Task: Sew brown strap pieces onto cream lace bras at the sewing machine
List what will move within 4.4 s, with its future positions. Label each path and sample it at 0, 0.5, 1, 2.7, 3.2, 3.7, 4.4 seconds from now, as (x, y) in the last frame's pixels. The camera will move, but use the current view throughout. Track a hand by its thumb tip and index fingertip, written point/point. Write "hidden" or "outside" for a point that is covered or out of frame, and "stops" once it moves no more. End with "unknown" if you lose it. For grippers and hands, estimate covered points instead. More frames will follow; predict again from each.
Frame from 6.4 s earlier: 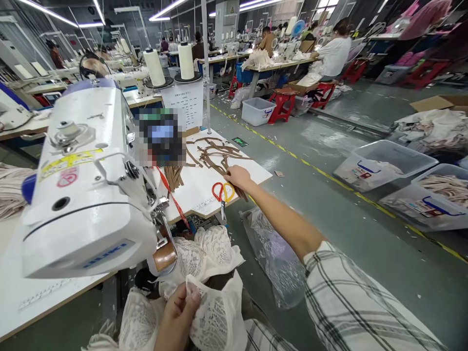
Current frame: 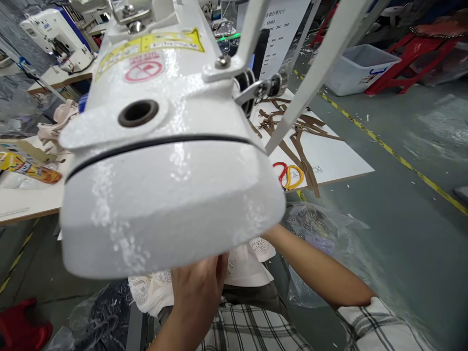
cream lace bra: (245, 263) (248, 269) (241, 261) (242, 281) (245, 278) (243, 284) (288, 341)
brown strap piece: hidden hidden hidden hidden (214, 286) (199, 317) hidden

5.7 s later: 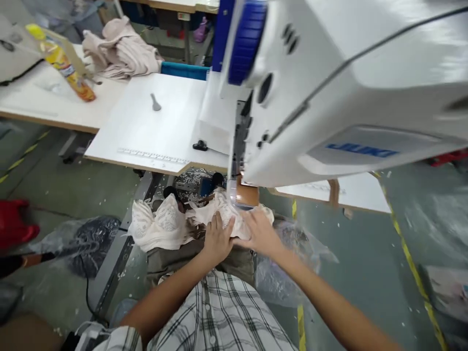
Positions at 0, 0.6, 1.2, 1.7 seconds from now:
cream lace bra: (233, 216) (247, 212) stops
cream lace bra: (159, 224) (158, 223) (262, 256) (258, 247)
left hand: (230, 238)/(232, 217) (164, 235)/(160, 249) (275, 230)/(270, 233) (297, 236)/(296, 229)
right hand: (242, 225)/(245, 201) (197, 251)/(200, 225) (352, 191)/(354, 190) (382, 149)/(366, 159)

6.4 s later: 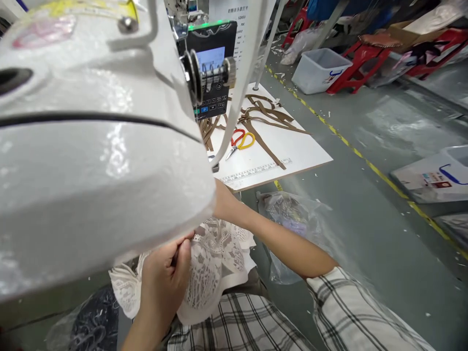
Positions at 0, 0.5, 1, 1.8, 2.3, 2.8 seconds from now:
left hand: (188, 241)/(194, 234) (177, 243)/(180, 235) (173, 244)/(177, 234) (180, 239)/(186, 227) stops

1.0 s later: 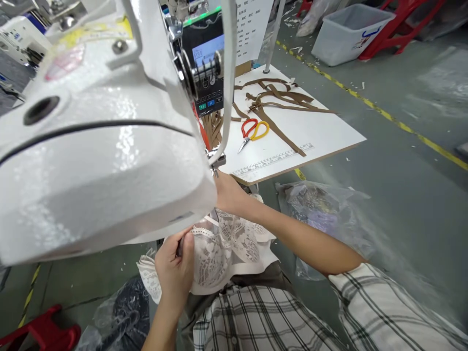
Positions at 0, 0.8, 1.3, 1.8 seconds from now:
left hand: (190, 236)/(192, 227) (195, 231)/(200, 220) stops

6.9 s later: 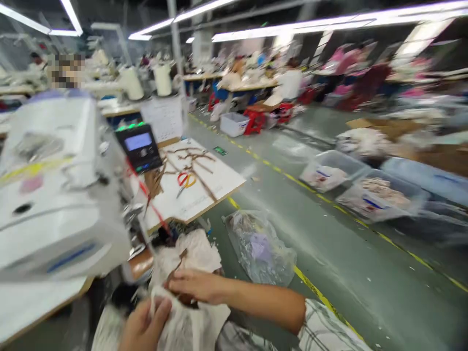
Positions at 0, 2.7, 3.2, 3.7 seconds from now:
cream lace bra: (186, 322) (152, 297) (154, 284) (153, 286)
left hand: (176, 298)/(169, 322) (135, 274)/(143, 263) (134, 276)/(140, 267) (127, 281)/(134, 273)

